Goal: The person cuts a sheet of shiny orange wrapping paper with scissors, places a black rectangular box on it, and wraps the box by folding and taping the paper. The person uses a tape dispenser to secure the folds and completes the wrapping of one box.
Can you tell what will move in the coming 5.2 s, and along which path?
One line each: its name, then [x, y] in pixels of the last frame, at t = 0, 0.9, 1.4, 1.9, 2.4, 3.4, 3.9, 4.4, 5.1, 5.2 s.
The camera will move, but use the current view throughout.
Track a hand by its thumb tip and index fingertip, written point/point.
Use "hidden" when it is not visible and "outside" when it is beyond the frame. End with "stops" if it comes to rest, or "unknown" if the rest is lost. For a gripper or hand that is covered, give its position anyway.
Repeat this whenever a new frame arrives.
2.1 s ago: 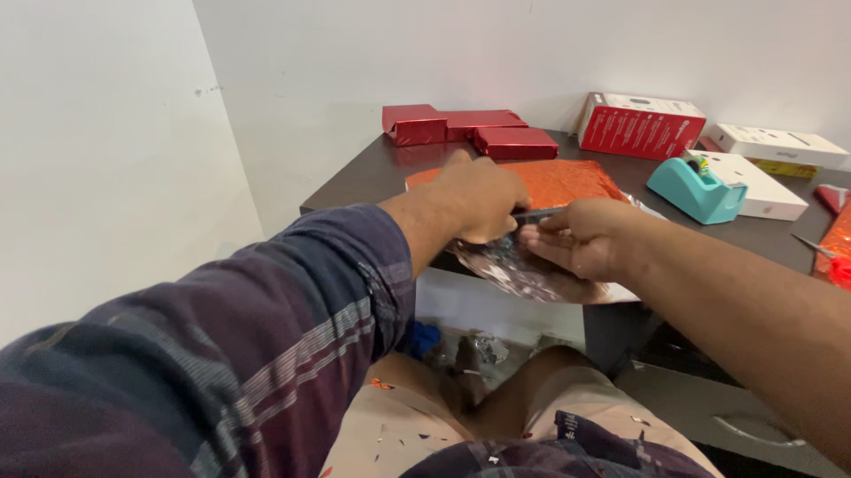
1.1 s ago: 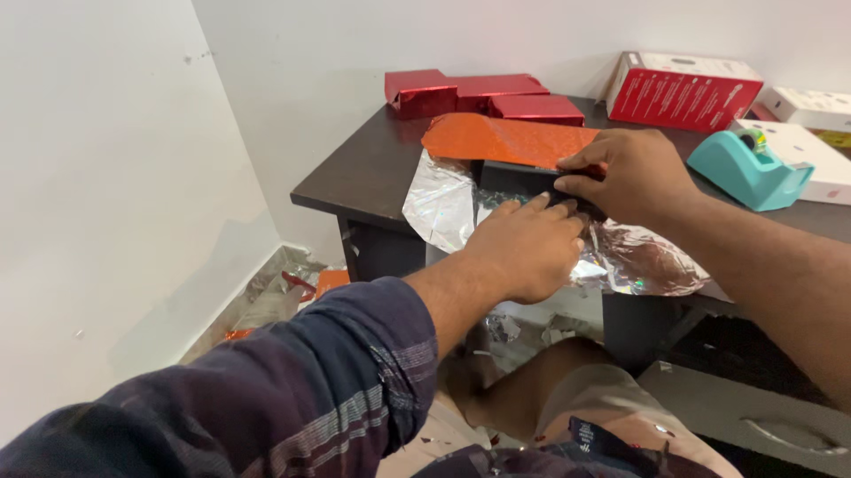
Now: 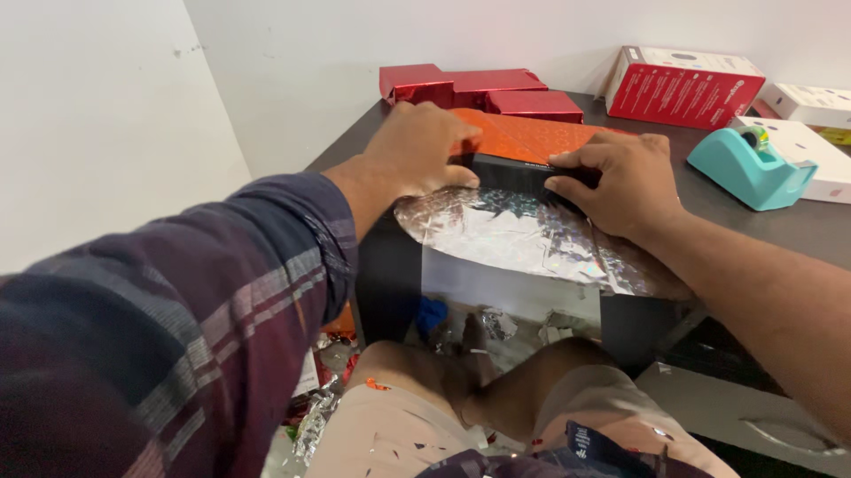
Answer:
black rectangular box: [527, 174] [522, 172] [529, 175] [538, 178] [541, 179] [537, 176] [556, 180] [555, 181] [543, 178] [545, 178]
shiny orange wrapping paper with silver backing: [527, 179] [522, 180] [531, 184] [548, 186] [549, 188] [542, 184] [553, 186] [552, 186] [539, 188] [541, 188]
left hand: [474, 187]/[475, 123] [438, 167]/[438, 164] [501, 186]/[501, 147] [493, 182]/[488, 155] [497, 182]/[490, 155] [481, 179]/[453, 162] [534, 182]/[527, 165] [532, 179]/[526, 168] stops
right hand: [551, 185]/[558, 165] [546, 183]/[553, 160] [549, 185]/[559, 166] [619, 186]/[640, 151] [586, 210]/[656, 137] [594, 187]/[604, 175] [591, 187]/[604, 176] [592, 184]/[603, 175] [756, 181]/[778, 174] [756, 184]/[778, 174]

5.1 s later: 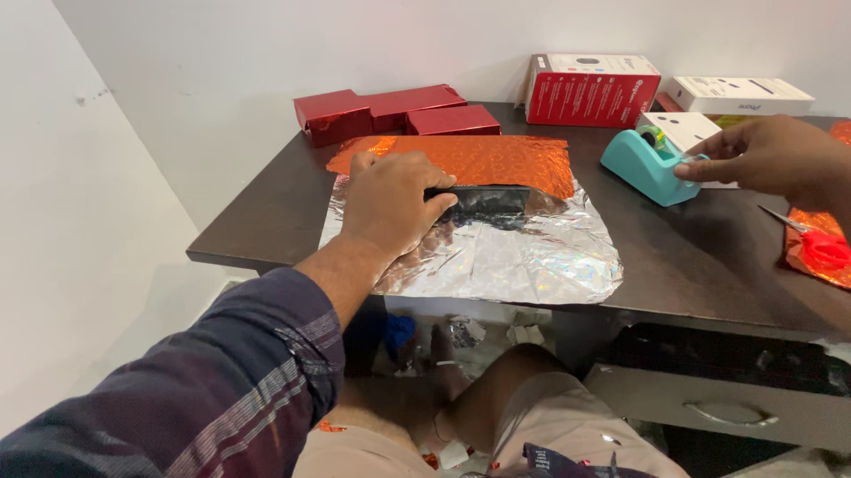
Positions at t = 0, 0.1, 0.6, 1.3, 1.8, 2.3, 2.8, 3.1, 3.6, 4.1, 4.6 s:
black rectangular box: [473, 199] [475, 199] [475, 199] [474, 199] [470, 201] [470, 207] [451, 203] [445, 206] [457, 201] [468, 197] [470, 195]
piece of clear tape: hidden hidden hidden [691, 159] [698, 189] [569, 167] [466, 180] [454, 180] stops
left hand: [455, 202]/[450, 190] [456, 202]/[451, 189] [456, 203]/[451, 188] [456, 203]/[451, 189] [455, 203]/[448, 189] [444, 191]/[445, 161] [446, 165]/[438, 178] [452, 167]/[447, 172] [451, 170]/[446, 172] [463, 175]/[450, 178] [458, 175]/[450, 173]
right hand: [678, 177]/[699, 167] [679, 180]/[699, 167] [679, 161]/[692, 166] [694, 162]/[730, 169] [700, 185]/[702, 196] [579, 171]/[573, 175] [474, 178]/[500, 153] [456, 178]/[488, 159] [475, 200]/[471, 158] [472, 204]/[472, 183] [471, 208]/[473, 184]

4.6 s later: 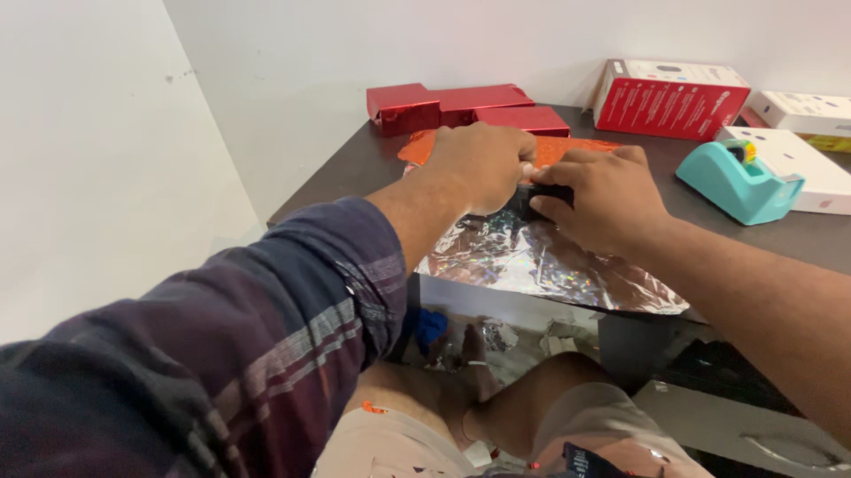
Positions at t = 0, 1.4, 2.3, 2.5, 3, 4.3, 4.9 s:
black rectangular box: [540, 193] [538, 193] [533, 190] [528, 193] [536, 201] [519, 201] [533, 208]
shiny orange wrapping paper with silver backing: [535, 212] [532, 214] [533, 210] [528, 210] [542, 206] [535, 163] [537, 166]
left hand: [528, 172]/[519, 169] [515, 175]/[512, 165] [510, 172]/[503, 172] [505, 195]/[501, 185] [510, 200]/[515, 171] [516, 281]/[526, 265] [522, 264]/[523, 261]
right hand: [536, 206]/[539, 183] [525, 205]/[540, 187] [529, 203]/[542, 185] [529, 206]/[545, 177] [558, 143]/[573, 94] [544, 208]/[566, 81] [570, 139]/[581, 103]

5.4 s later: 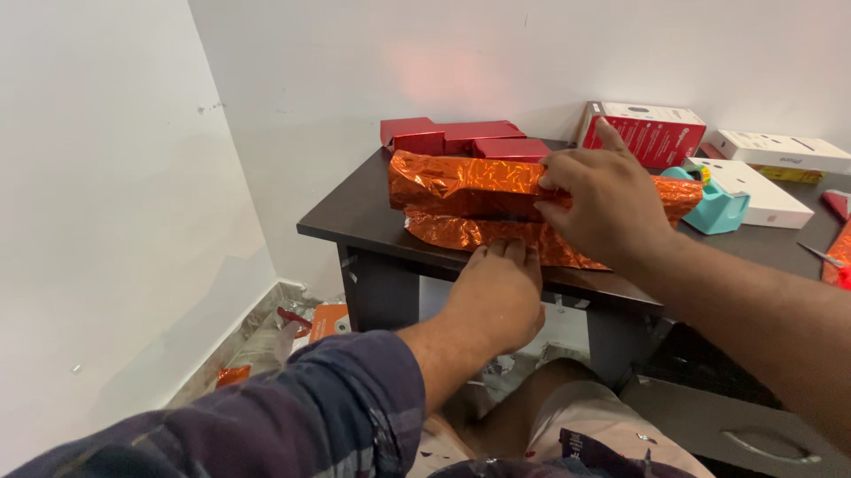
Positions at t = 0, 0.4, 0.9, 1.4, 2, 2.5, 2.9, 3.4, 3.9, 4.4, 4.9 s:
shiny orange wrapping paper with silver backing: [532, 199] [530, 221] [533, 225] [529, 239] [521, 238] [544, 194] [621, 196] [564, 215] [557, 206] [540, 213] [545, 218]
left hand: [538, 312]/[523, 262] [541, 325]/[524, 264] [510, 358]/[520, 314] [509, 183]/[508, 176] [518, 206]/[515, 207] [513, 171]/[560, 104] [536, 158]/[573, 158] [492, 192]/[532, 186] [533, 264]/[512, 215] [494, 262]/[522, 204] [489, 262]/[520, 201]
right hand: [544, 205]/[552, 187] [546, 242]/[550, 222] [548, 270]/[547, 237] [539, 276]/[548, 237] [543, 287]/[555, 262] [586, 250]/[591, 230] [635, 165]/[616, 183] [607, 181]/[586, 196] [575, 190]/[557, 198] [587, 209]/[569, 236] [658, 233]/[670, 222]

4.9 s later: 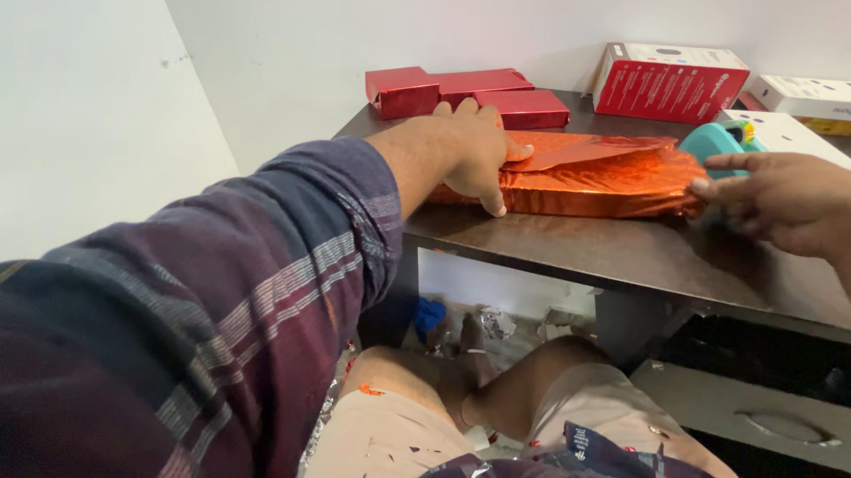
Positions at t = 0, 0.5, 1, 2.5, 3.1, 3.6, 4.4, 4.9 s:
shiny orange wrapping paper with silver backing: [558, 171] [552, 171] [529, 163] [542, 159] [541, 163] [542, 165] [533, 162] [532, 161]
left hand: [494, 224]/[530, 152] [495, 221]/[528, 153] [437, 107]/[421, 117] [530, 200]/[528, 165] [532, 200]/[529, 164] [534, 202]/[531, 166] [514, 200]/[500, 165] [509, 186]/[491, 128]
right hand: [689, 185]/[702, 172] [614, 185]/[630, 123] [561, 195]/[562, 163] [557, 209]/[578, 148] [620, 166]/[646, 139] [625, 167]/[624, 164] [546, 203]/[553, 172] [551, 199]/[557, 169]

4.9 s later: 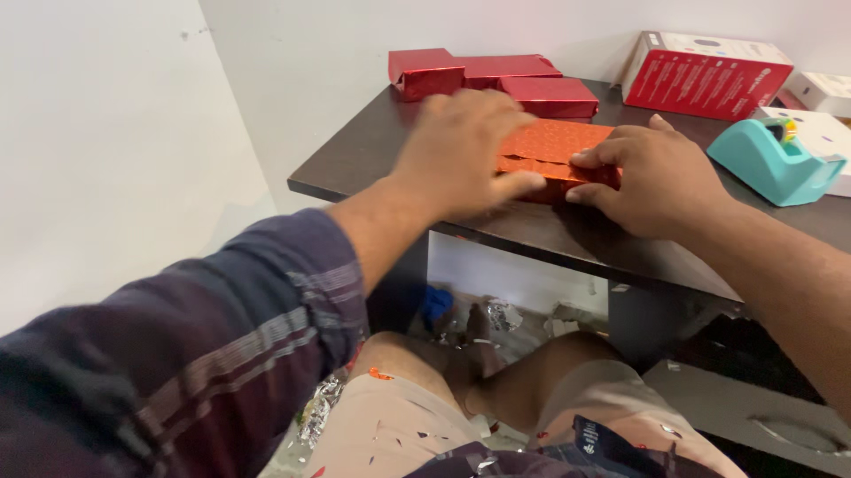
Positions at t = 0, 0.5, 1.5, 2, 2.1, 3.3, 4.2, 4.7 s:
left hand: [537, 182]/[520, 120] [547, 195]/[537, 165] [462, 175]/[423, 171] [446, 181]/[428, 180] [440, 180]/[427, 179] [547, 177]/[541, 154] [558, 183]/[548, 154] [553, 125]/[548, 137]
right hand: [576, 196]/[584, 165] [576, 199]/[585, 167] [570, 186]/[577, 156] [571, 186]/[577, 157] [571, 187]/[578, 158] [543, 143]/[577, 88] [595, 128]/[642, 88] [534, 224]/[555, 124]

